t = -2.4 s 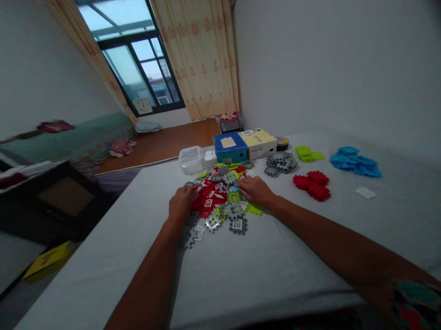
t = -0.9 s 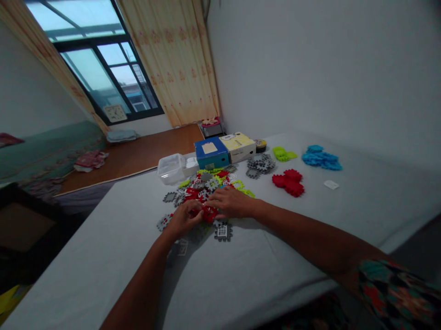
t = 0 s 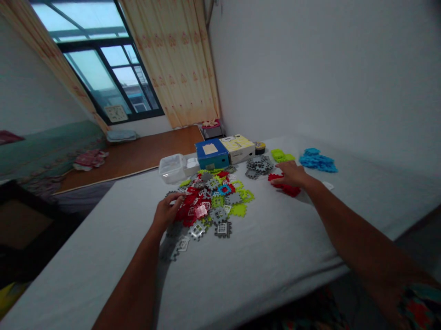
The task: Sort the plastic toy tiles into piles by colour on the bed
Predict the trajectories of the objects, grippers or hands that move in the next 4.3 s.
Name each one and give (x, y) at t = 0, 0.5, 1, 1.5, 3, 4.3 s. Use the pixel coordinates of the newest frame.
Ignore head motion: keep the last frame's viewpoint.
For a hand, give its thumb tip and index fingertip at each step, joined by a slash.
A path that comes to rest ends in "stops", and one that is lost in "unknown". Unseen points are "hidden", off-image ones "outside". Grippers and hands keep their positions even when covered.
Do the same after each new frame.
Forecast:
red plastic tile: hidden (200, 210) (217, 212) (280, 166) hidden hidden
left hand: (183, 198)/(185, 197) (200, 219)/(200, 206) (211, 212)/(214, 208) (196, 200)/(197, 196) (223, 219)/(226, 198) unknown
right hand: (271, 181)/(273, 168) (228, 200)/(222, 196) (221, 210)/(217, 204) (282, 161)/(283, 160) (226, 206)/(225, 201) (256, 177)/(254, 175)

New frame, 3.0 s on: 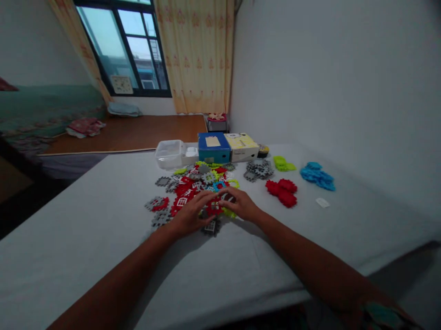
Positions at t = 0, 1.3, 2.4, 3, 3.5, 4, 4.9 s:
red plastic frame tile: (161, 204) hidden (236, 191) (291, 186) hidden hidden hidden
red plastic frame tile: hidden hidden hidden hidden hidden (176, 197) (253, 176)
right hand: (219, 203)/(219, 198) (255, 180)/(253, 177) (241, 188)/(238, 186) (289, 181)/(293, 186) (248, 189)/(250, 191) (239, 196)/(240, 197) (260, 176)/(258, 175)

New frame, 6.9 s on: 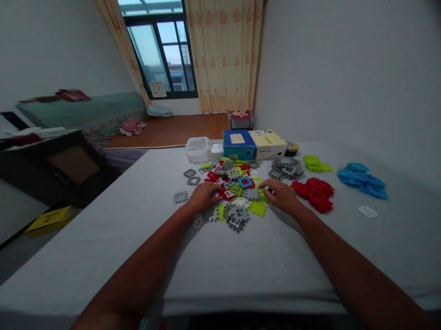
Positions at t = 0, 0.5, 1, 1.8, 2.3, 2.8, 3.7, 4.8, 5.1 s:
red plastic frame tile: (225, 193) (235, 193) (285, 174) hidden hidden hidden hidden hidden hidden
red plastic window tile: hidden hidden hidden (225, 196) (224, 192) (241, 197) (323, 183) hidden hidden
red plastic tile: hidden hidden hidden hidden hidden hidden hidden (210, 186) (221, 191)
left hand: (221, 198)/(221, 192) (229, 193)/(230, 192) (227, 191)/(230, 187) (219, 192)/(222, 186) (222, 197)/(225, 185) (235, 201)/(238, 189) (218, 184)/(220, 180) (211, 178)/(212, 177) (221, 185)/(223, 180)
right hand: (264, 190)/(259, 190) (252, 194)/(248, 188) (292, 173)/(290, 173) (297, 172)/(291, 168) (270, 184)/(263, 182) (251, 193)/(244, 187) (329, 176)/(327, 178) (279, 181)/(272, 179) (265, 188)/(259, 183)

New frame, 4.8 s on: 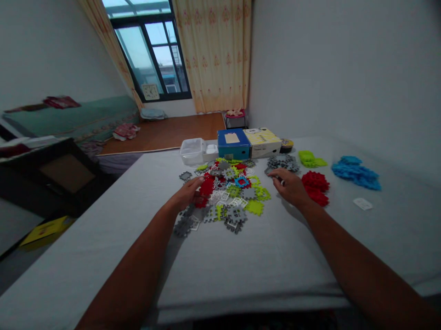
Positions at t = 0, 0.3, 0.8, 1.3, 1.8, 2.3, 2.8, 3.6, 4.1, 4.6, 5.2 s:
red plastic tile: (206, 188) (217, 193) (242, 195) (309, 180) hidden hidden hidden hidden hidden hidden hidden
red plastic window tile: hidden hidden hidden hidden hidden hidden (208, 181) (285, 167) (335, 184) hidden hidden
left hand: (207, 180)/(208, 179) (217, 186)/(219, 181) (230, 200)/(233, 189) (224, 193)/(227, 189) (206, 187)/(208, 185) (207, 194)/(207, 184) (205, 187)/(211, 183) (228, 199)/(233, 197) (224, 195)/(228, 194) (218, 191)/(222, 190) (199, 211)/(208, 201)
right hand: (275, 179)/(268, 177) (261, 187)/(255, 183) (250, 197)/(246, 195) (306, 187)/(307, 187) (285, 185)/(289, 187) (268, 194)/(269, 196) (266, 194)/(267, 195) (294, 166)/(293, 165) (343, 183)/(338, 181) (335, 179)/(333, 182) (282, 177)/(278, 175)

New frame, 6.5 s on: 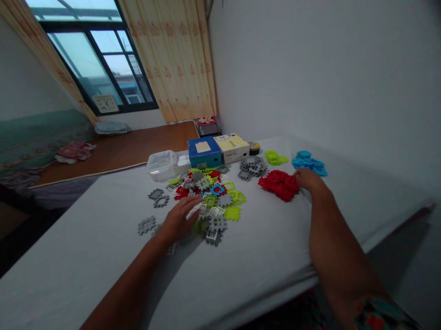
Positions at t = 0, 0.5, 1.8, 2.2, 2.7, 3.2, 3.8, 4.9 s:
grey plastic tile: (225, 200) (225, 200) (224, 202) (227, 201) (247, 168) hidden hidden hidden
grey plastic tile: hidden hidden hidden hidden (227, 201) (227, 200) (245, 167) hidden
lime green frame tile: hidden hidden hidden hidden hidden hidden (234, 196) (244, 174)
left hand: (199, 210)/(204, 200) (194, 205)/(196, 193) (196, 209)/(196, 204) (205, 213)/(206, 209) (194, 209)/(199, 206) (185, 206)/(190, 203) (188, 208)/(193, 206) (188, 208)/(193, 208)
right hand: (297, 178)/(295, 181) (265, 171)/(262, 170) (227, 205)/(222, 201) (230, 194)/(226, 189) (248, 171)/(246, 169) (230, 205)/(225, 199) (246, 168)/(244, 164) (248, 179)/(238, 168)

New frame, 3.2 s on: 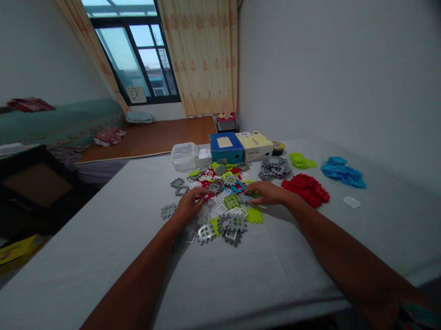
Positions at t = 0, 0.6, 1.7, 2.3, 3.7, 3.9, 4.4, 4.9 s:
grey plastic tile: (247, 198) (267, 166) hidden hidden hidden hidden hidden hidden
lime green frame tile: hidden (251, 195) (266, 173) (307, 158) hidden hidden hidden hidden
lime green frame tile: (259, 199) (259, 199) (259, 199) (259, 199) (260, 204) (265, 200) (316, 156) (303, 159)
left hand: (204, 198)/(209, 196) (207, 200)/(211, 199) (207, 200)/(210, 201) (207, 202)/(209, 202) (182, 199)/(180, 195) (186, 193)/(186, 190) (174, 194)/(175, 193) (175, 195)/(177, 193)
right hand: (249, 203)/(243, 197) (268, 168)/(266, 164) (270, 180)/(260, 167) (310, 162)/(308, 152) (262, 211)/(257, 199) (266, 205)/(260, 193) (318, 161)/(313, 153) unknown

